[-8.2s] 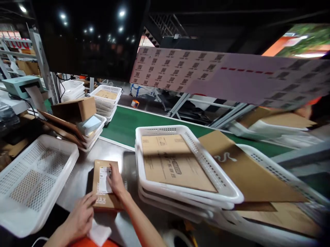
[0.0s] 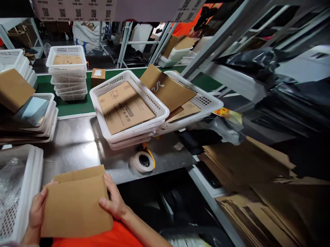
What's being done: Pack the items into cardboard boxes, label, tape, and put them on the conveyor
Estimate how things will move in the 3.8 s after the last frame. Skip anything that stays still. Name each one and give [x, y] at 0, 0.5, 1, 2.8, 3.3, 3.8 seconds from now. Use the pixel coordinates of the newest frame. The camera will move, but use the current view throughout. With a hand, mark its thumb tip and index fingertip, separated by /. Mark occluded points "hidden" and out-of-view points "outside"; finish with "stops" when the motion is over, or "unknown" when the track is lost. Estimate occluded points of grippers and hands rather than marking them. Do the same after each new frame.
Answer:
plain cardboard box: [76, 204] [80, 213] [82, 207] [87, 177] [79, 179] [76, 181]
yellow tape dispenser with tape roll: [143, 161] [143, 161] [143, 161] [100, 171] [95, 170] [99, 169]
right hand: [99, 203]/[92, 186] [108, 192]/[105, 167] [102, 178]/[96, 174] [109, 174]/[99, 169] [102, 168]/[89, 171] [104, 170]/[90, 170]

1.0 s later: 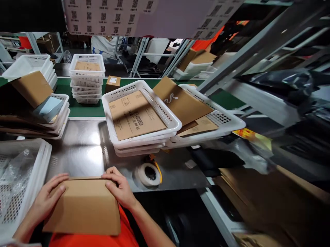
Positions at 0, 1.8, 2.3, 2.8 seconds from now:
plain cardboard box: [84, 206] [89, 179] [82, 178] [79, 180]
yellow tape dispenser with tape roll: [150, 173] [103, 174] [98, 173] [102, 173]
left hand: [65, 183]/[66, 176] [76, 179]/[80, 170] [74, 173]/[79, 174] [78, 167]/[82, 178]
right hand: [106, 181]/[100, 176] [112, 178]/[103, 172] [106, 172]/[93, 172] [108, 175]/[93, 172]

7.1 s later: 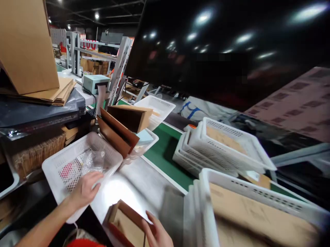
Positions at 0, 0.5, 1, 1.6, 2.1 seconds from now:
clear bubble wrap bag: [93, 160] [88, 157] [79, 169] [112, 190] [130, 194]
thin black pen-like item: hidden [97, 168] [96, 154] [126, 193] [144, 216]
left hand: [102, 192]/[110, 183] [86, 158]/[81, 160] [76, 150]/[73, 158] [131, 175]/[121, 169] [152, 211]/[150, 209]

